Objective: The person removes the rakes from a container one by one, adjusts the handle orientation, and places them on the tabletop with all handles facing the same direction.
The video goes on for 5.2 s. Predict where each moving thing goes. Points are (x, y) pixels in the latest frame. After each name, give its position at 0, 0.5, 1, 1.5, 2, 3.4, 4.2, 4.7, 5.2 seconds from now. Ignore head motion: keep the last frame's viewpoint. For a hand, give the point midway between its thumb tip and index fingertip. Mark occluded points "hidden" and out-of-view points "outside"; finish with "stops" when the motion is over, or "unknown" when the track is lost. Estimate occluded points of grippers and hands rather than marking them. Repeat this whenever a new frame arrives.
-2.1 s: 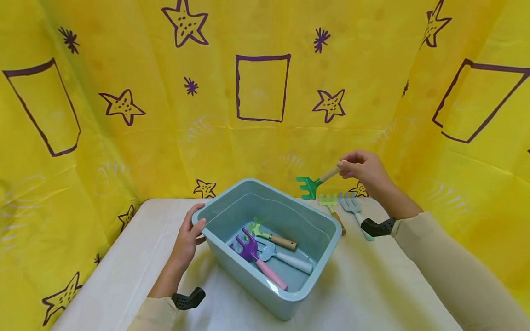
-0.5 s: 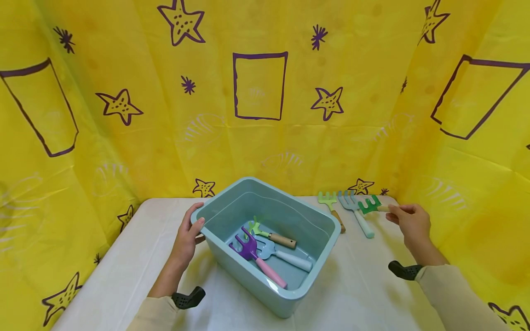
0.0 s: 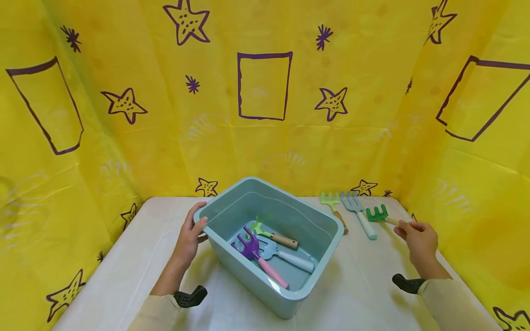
dark green rake with wooden handle: (387, 219) (385, 220) (383, 220) (379, 215) (376, 213) hidden hidden (373, 210) (373, 210)
right hand: (403, 224) (403, 233) (400, 239) (397, 237) (391, 233) (359, 187) (299, 179) (263, 199) (242, 225)

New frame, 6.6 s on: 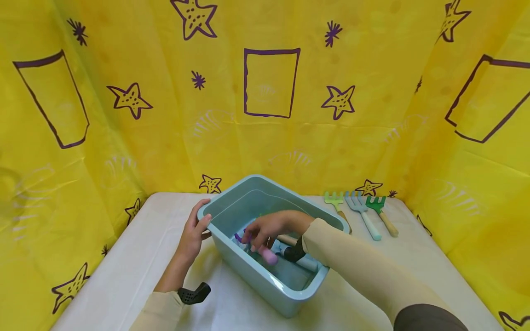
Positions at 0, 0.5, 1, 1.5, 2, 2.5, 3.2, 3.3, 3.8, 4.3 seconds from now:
purple rake with pink handle: (258, 246) (259, 228) (268, 208) (286, 188) (320, 183) (354, 200) (395, 216) (402, 218) (417, 225) hidden
right hand: (245, 250) (253, 229) (265, 210) (291, 189) (325, 182) (359, 196) (406, 211) (413, 212) (431, 221) unknown

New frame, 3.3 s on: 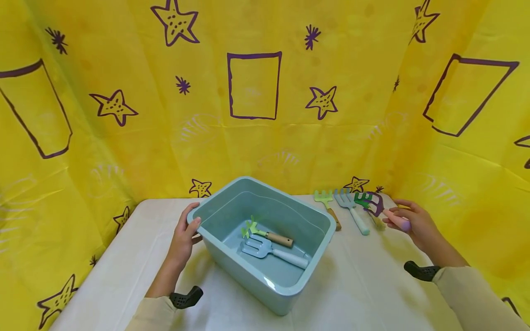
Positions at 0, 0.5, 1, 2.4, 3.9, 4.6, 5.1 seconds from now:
purple rake with pink handle: (385, 211) (400, 217) hidden (406, 239) (399, 223) (395, 220) (395, 220)
right hand: (395, 205) (412, 213) unknown

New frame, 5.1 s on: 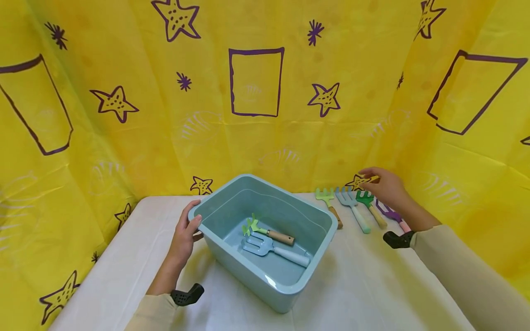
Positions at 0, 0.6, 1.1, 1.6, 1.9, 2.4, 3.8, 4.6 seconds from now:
light blue rake: (276, 249) (276, 249) (276, 249) (276, 249) (276, 249) (276, 249) (267, 248) (263, 255)
right hand: (358, 180) (307, 170) (274, 183) (255, 198) (247, 206) (251, 229) (255, 251) (258, 252)

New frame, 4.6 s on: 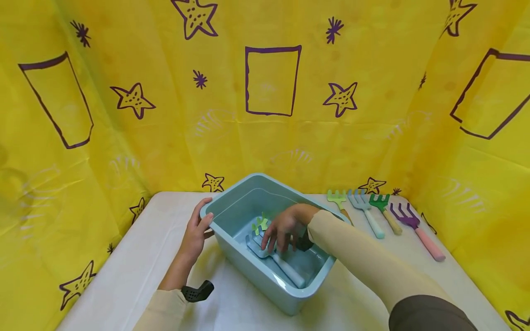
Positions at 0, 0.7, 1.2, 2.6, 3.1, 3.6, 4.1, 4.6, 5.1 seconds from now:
light blue rake: (274, 255) (271, 256) (270, 241) (282, 207) (310, 194) (344, 199) (366, 227) (364, 250) (358, 259)
right hand: (269, 252) (262, 257) (262, 244) (280, 211) (310, 198) (341, 203) (362, 230) (360, 255) (359, 265)

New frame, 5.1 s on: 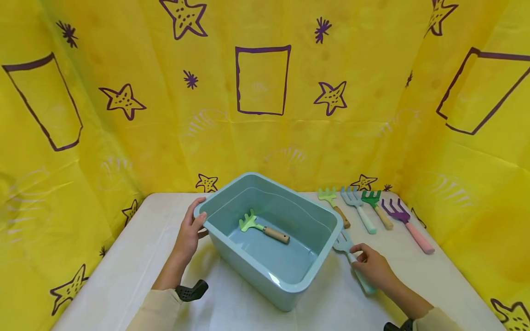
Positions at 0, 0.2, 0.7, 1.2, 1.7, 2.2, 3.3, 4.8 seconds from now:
right hand: (351, 261) (350, 265) (350, 268) (353, 254) (350, 228) (346, 225) (349, 206) (265, 179)

